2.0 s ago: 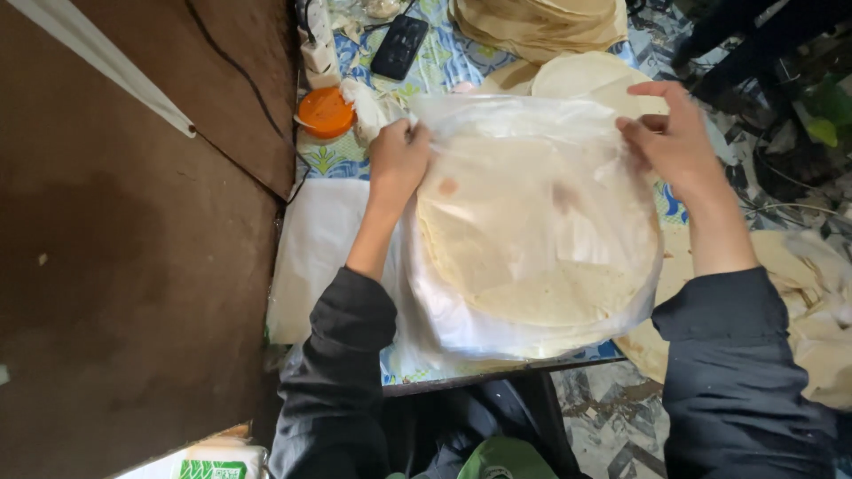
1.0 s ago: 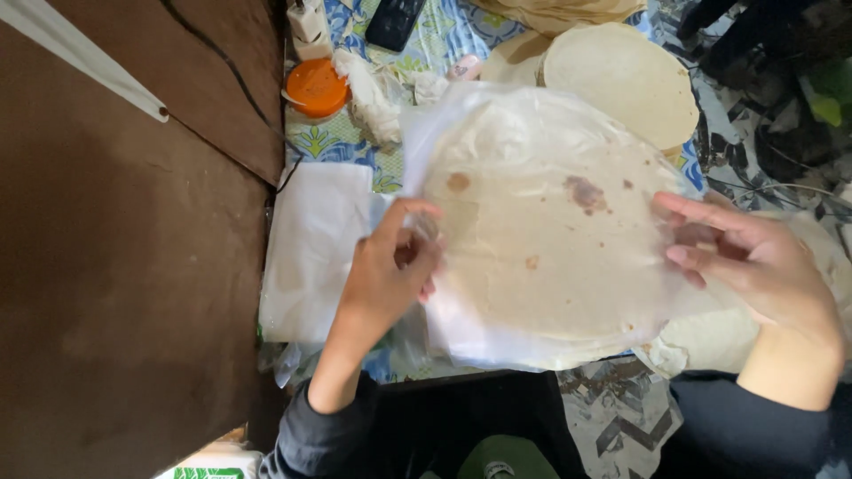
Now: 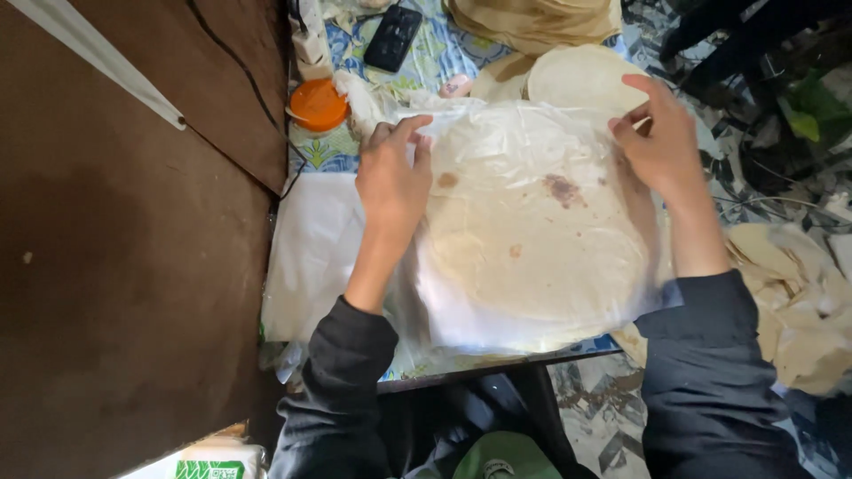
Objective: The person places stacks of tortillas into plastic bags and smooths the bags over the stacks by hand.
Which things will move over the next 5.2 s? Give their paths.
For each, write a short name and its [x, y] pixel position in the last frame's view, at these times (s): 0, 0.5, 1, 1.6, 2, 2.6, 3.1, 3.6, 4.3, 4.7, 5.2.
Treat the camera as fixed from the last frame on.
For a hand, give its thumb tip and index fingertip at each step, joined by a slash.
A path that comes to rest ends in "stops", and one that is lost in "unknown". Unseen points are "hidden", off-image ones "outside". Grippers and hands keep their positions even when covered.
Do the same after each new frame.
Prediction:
clear plastic sheet: [535, 226] [533, 227] [526, 230] [536, 233] [508, 226] [525, 236] stops
large round tortilla: [631, 343] [631, 343] [631, 343] [631, 343] [631, 343] [631, 343] [688, 303] [668, 303] [675, 304] [668, 302] [683, 302]
left hand: [422, 141]/[424, 118] [420, 140]/[418, 112] [564, 207]/[529, 131] [488, 220]/[441, 143] [575, 248]/[560, 182] [570, 278]/[554, 196] [567, 274]/[554, 198] [571, 276]/[557, 201] stops
right hand: [615, 121]/[629, 80] [612, 123]/[626, 82] [603, 133]/[604, 99] [645, 193]/[635, 165] [596, 204]/[600, 159] [596, 301]/[609, 276] [604, 304]/[615, 290] [732, 276]/[728, 280] [726, 280]/[732, 282] [711, 296]/[714, 297] [726, 306]/[734, 305]

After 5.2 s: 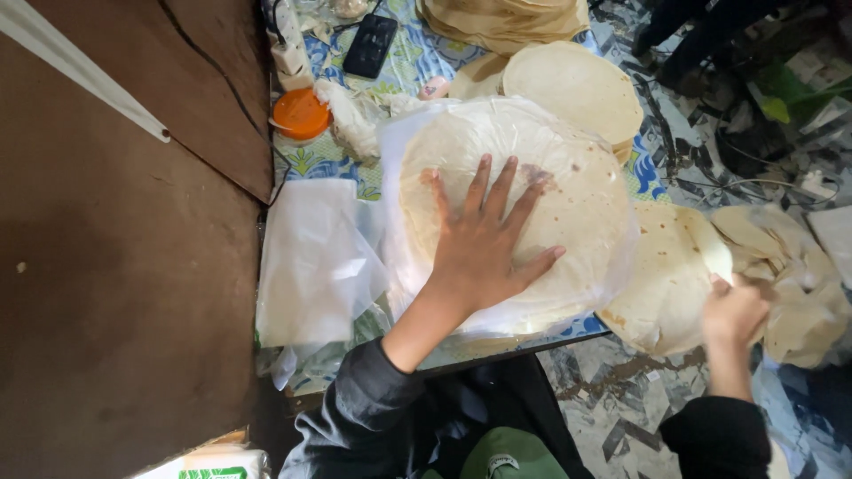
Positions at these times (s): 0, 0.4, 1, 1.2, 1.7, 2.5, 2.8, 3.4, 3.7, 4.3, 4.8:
large round tortilla: [670, 277] [680, 269] [664, 283] [669, 285] [671, 279] [668, 277] [672, 274] [668, 272] [720, 371] [697, 314] [659, 224]
left hand: [557, 253]/[539, 180] [557, 252]/[537, 181] [553, 252]/[534, 181] [554, 253]/[534, 182] [550, 247]/[533, 179] [552, 252]/[534, 182] [572, 264]/[568, 220] [651, 292]/[620, 263] [643, 288]/[615, 260] [697, 426]/[714, 305] [533, 162]/[517, 147]
right hand: [712, 278]/[720, 276] [667, 293]/[669, 295] [648, 234]/[682, 216] [653, 231]/[666, 213] [615, 269]/[632, 238] [602, 302]/[606, 293] [596, 300]/[607, 285] [626, 341]/[615, 323] [743, 404]/[720, 391] unknown

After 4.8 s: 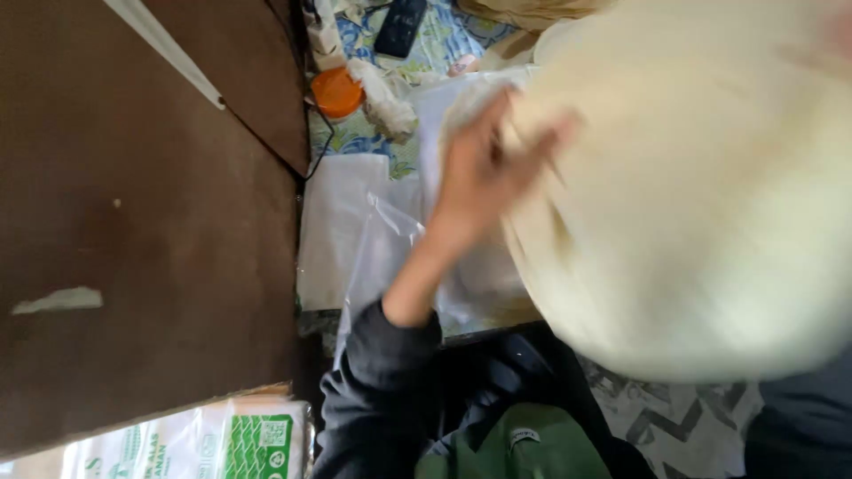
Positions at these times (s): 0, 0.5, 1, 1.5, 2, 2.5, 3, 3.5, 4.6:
large round tortilla: [686, 193] [536, 149] [528, 151] [535, 151] [546, 153] [545, 162] [544, 161] [539, 176] [539, 176]
clear plastic sheet: [379, 259] [379, 259] [379, 259] [379, 259] [379, 259] [379, 259] [379, 259] [404, 299] [567, 200]
left hand: [560, 136]/[544, 123] [491, 135]/[480, 113] [464, 120]/[444, 118] [473, 197]/[468, 179] [487, 206]/[488, 197] [479, 216]/[482, 209] [416, 282]/[396, 231] [362, 248]/[362, 243] [375, 140]/[353, 129]
right hand: [716, 77]/[700, 69] [619, 103]/[617, 77] [549, 163]/[529, 137] [630, 174]/[620, 165] [628, 222]/[607, 201] [625, 217]/[614, 210] [531, 225]/[515, 164] [522, 229]/[512, 167] [710, 106]/[671, 125]

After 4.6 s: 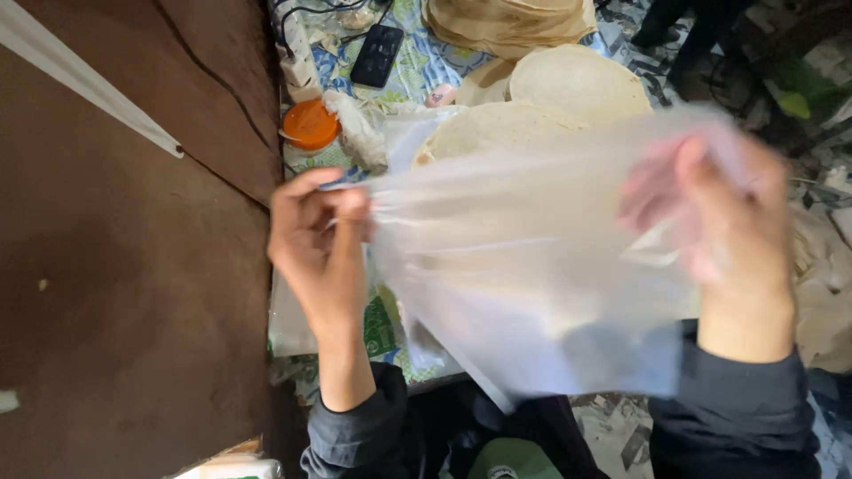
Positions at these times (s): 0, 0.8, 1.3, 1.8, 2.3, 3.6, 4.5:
clear plastic sheet: [539, 253] [525, 213] [519, 213] [511, 210] [508, 216] [493, 219] [502, 212]
left hand: [341, 188]/[318, 177] [425, 137]/[382, 120] [414, 143]/[384, 130] [477, 169]/[475, 132] [497, 199]/[454, 148] [375, 189]/[370, 171] [519, 230]/[488, 167]
right hand: [686, 156]/[647, 172] [591, 105]/[615, 79] [584, 130]/[572, 121] [577, 128]/[565, 120] [582, 132]/[566, 120] [504, 208]/[513, 144] [533, 189]/[555, 135]

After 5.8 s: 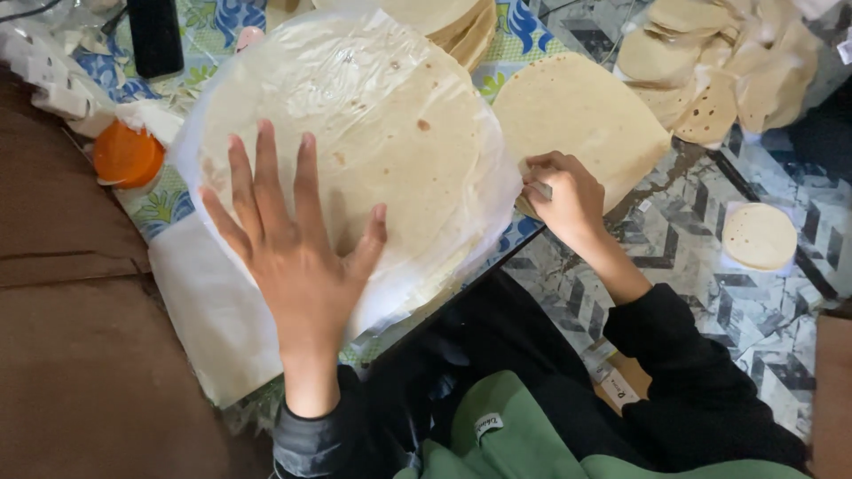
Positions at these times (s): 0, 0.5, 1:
large round tortilla: [579, 126] [577, 162] [584, 139]
left hand: [379, 205]/[311, 144] [386, 224]/[344, 176] [384, 223]/[336, 177]
right hand: [529, 189]/[529, 180] [622, 105]/[621, 111] [611, 85]/[609, 87]

